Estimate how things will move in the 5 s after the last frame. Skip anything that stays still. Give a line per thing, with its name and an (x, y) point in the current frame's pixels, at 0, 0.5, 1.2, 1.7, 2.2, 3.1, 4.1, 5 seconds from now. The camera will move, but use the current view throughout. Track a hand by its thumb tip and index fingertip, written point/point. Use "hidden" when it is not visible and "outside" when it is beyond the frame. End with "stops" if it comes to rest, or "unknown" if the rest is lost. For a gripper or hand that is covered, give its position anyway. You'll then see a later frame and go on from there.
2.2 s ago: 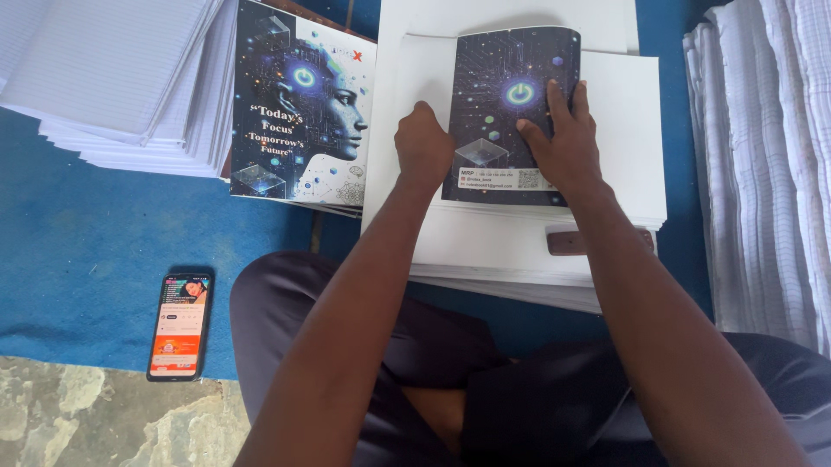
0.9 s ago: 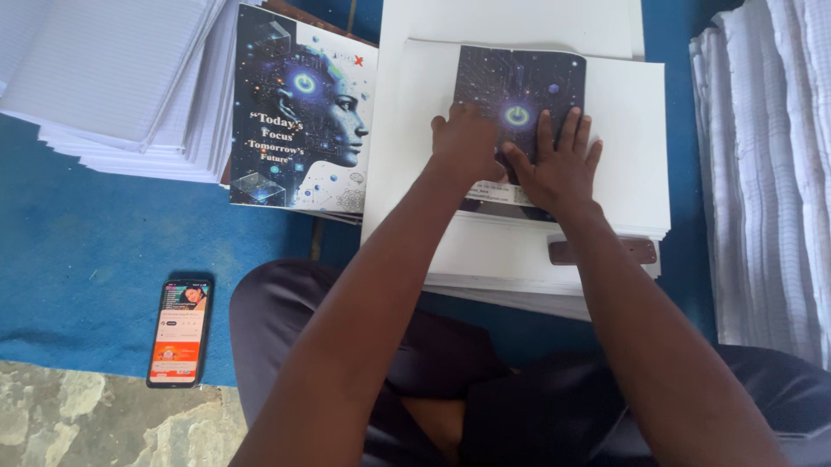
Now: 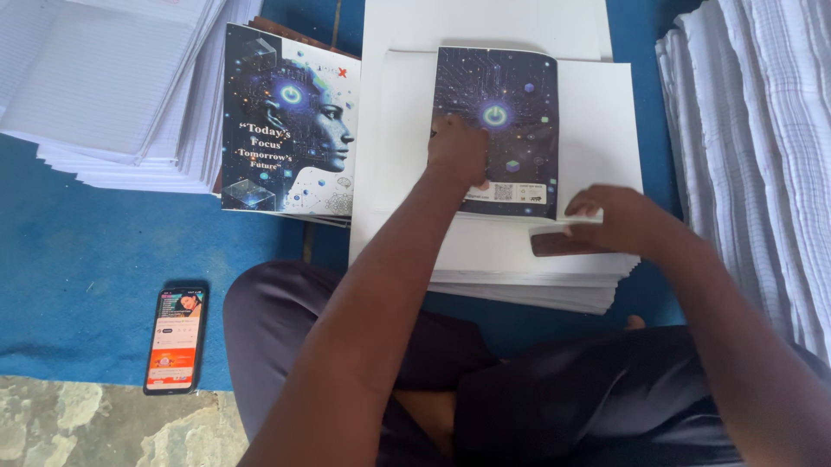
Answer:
dark brown wooden block: (580, 241) (571, 227) (549, 205) (562, 176) (564, 111) (555, 88) (555, 210) (571, 242)
right hand: (569, 232)/(572, 216) (578, 230)/(570, 221) (540, 220)/(540, 187) (553, 192)/(559, 160) (554, 127)/(561, 98) (545, 104)/(555, 77) (541, 227)/(537, 201) (554, 199)/(568, 192)

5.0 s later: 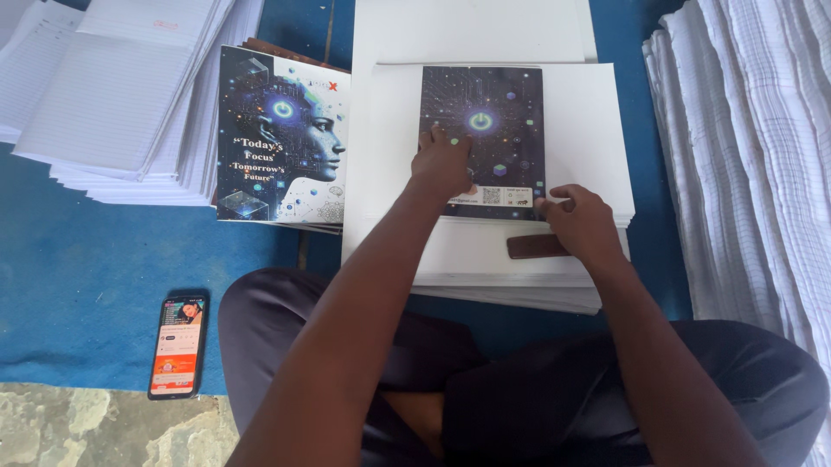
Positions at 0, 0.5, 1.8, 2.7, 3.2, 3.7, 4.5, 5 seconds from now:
printed notebook cover: (482, 141) (481, 135) (289, 92) (268, 128) (281, 144) stops
printed notebook cover: (579, 137) (579, 137) (579, 137) (579, 137) (579, 137) (579, 137) (501, 134) (500, 127)
left hand: (473, 193)/(469, 139) (469, 187)/(462, 141) (271, 144)/(274, 132) (242, 192)/(227, 188) (291, 172)/(267, 144) (404, 194)/(392, 176) (417, 221)/(384, 159) (409, 188)/(358, 152)
right hand: (538, 202)/(554, 195) (544, 193)/(543, 192) (532, 183)/(525, 183) (532, 189)/(528, 187) (545, 187)/(548, 182) (601, 175)/(635, 186) (635, 162)/(635, 160) (645, 168)/(644, 164)

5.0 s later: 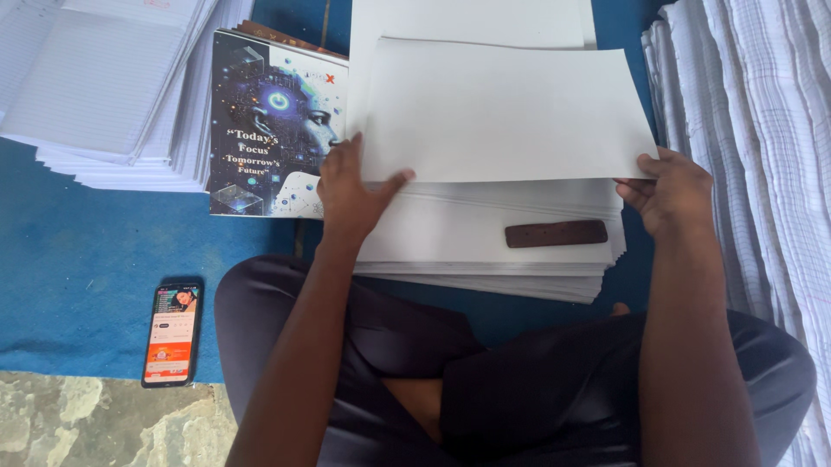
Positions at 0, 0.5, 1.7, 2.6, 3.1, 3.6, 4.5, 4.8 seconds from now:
printed notebook cover: (505, 112) (512, 123) (511, 113) (485, 105) (477, 111) (477, 121) (477, 125) (477, 128)
left hand: (408, 174)/(355, 136) (384, 170)/(370, 157) (424, 179)/(436, 158) (446, 137)/(435, 157) (434, 133)/(407, 126) (426, 146)/(404, 130) (413, 142)/(405, 125) (414, 139)/(408, 128)
right hand: (647, 158)/(645, 154) (660, 162)/(663, 155) (503, 197)/(501, 157) (498, 131)/(507, 99) (489, 121)/(516, 79) (479, 136)/(510, 95) (474, 144)/(505, 101) (473, 147)/(503, 107)

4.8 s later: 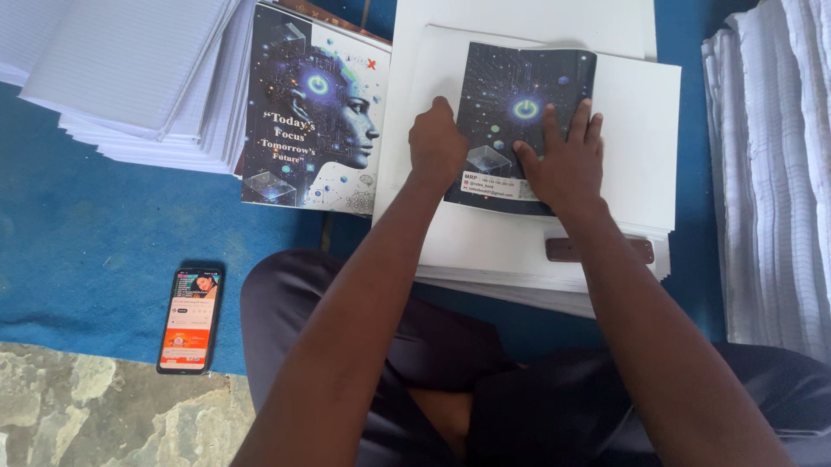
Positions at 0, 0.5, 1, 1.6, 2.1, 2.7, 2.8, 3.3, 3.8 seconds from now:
dark brown wooden block: (599, 250) (599, 250) (599, 250) (584, 251) (584, 200) (574, 167) (571, 151) (585, 91) (596, 76)
left hand: (453, 133)/(448, 120) (473, 141)/(476, 132) (500, 195)/(498, 131) (501, 204)/(500, 138) (501, 203)/(501, 137) (500, 203)/(499, 138) (499, 203)/(498, 139) (499, 201)/(497, 134) (501, 201)/(501, 128)
right hand: (515, 146)/(551, 107) (514, 146)/(544, 114) (542, 139)/(547, 127) (587, 270)/(585, 247) (592, 211)/(577, 178) (575, 178)/(571, 144) (576, 161)/(573, 126) (582, 104)/(594, 71) (586, 90)/(598, 61)

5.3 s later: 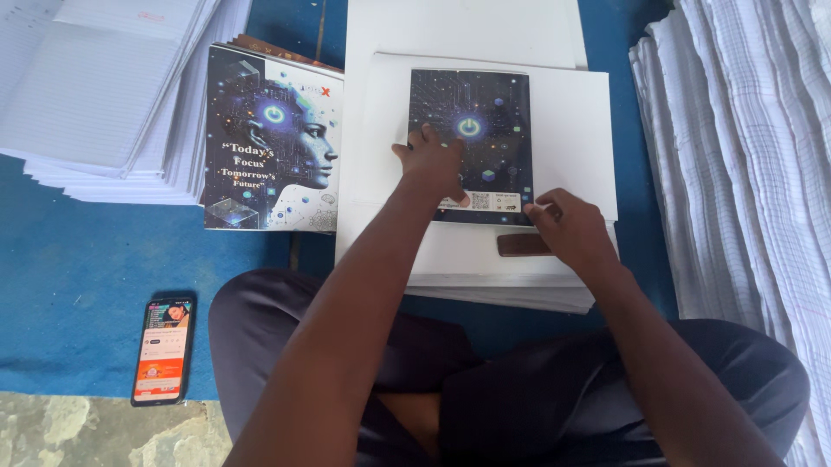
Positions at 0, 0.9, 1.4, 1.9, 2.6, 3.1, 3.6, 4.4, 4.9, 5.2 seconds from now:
printed notebook cover: (470, 145) (453, 121) (333, 78) (268, 106) (266, 118) (276, 129) stops
printed notebook cover: (569, 143) (569, 143) (569, 143) (569, 143) (569, 143) (499, 138) (495, 139) (507, 135) (506, 132) (519, 136)
left hand: (463, 208)/(457, 144) (481, 182)/(496, 153) (307, 134)/(299, 109) (229, 163)/(218, 149) (252, 164)/(191, 145) (356, 166)/(346, 137) (380, 182)/(357, 151) (380, 182)/(362, 157) (363, 158)/(352, 149) (384, 165)/(367, 146)
right hand: (526, 212)/(539, 209) (531, 180)/(520, 191) (519, 193)/(514, 195) (553, 185)/(549, 184) (572, 188)/(614, 188) (580, 191)/(628, 180) (579, 193)/(618, 187) (618, 167)/(624, 162) (619, 169)/(620, 162) (635, 161)/(636, 148)

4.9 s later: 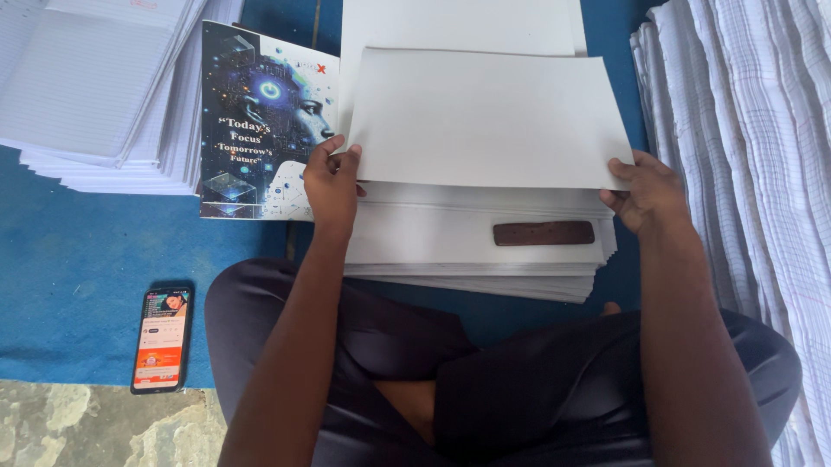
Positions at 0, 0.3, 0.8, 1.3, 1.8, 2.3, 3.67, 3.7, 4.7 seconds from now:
printed notebook cover: (488, 119) (501, 124) (527, 125) (511, 122) (478, 110) (471, 113) (468, 129) stops
left hand: (356, 150)/(345, 140) (376, 157)/(359, 138) (409, 173)/(397, 151) (414, 183)/(402, 158) (412, 183)/(401, 158) (426, 153)/(417, 159) (408, 153)/(396, 144) stops
right hand: (612, 160)/(613, 154) (628, 152)/(629, 139) (630, 132)/(651, 94) (495, 193)/(514, 127) (455, 179)/(443, 147) (454, 179)/(435, 157) (475, 144)/(502, 106) (474, 145)/(502, 106) (473, 152)/(500, 111)

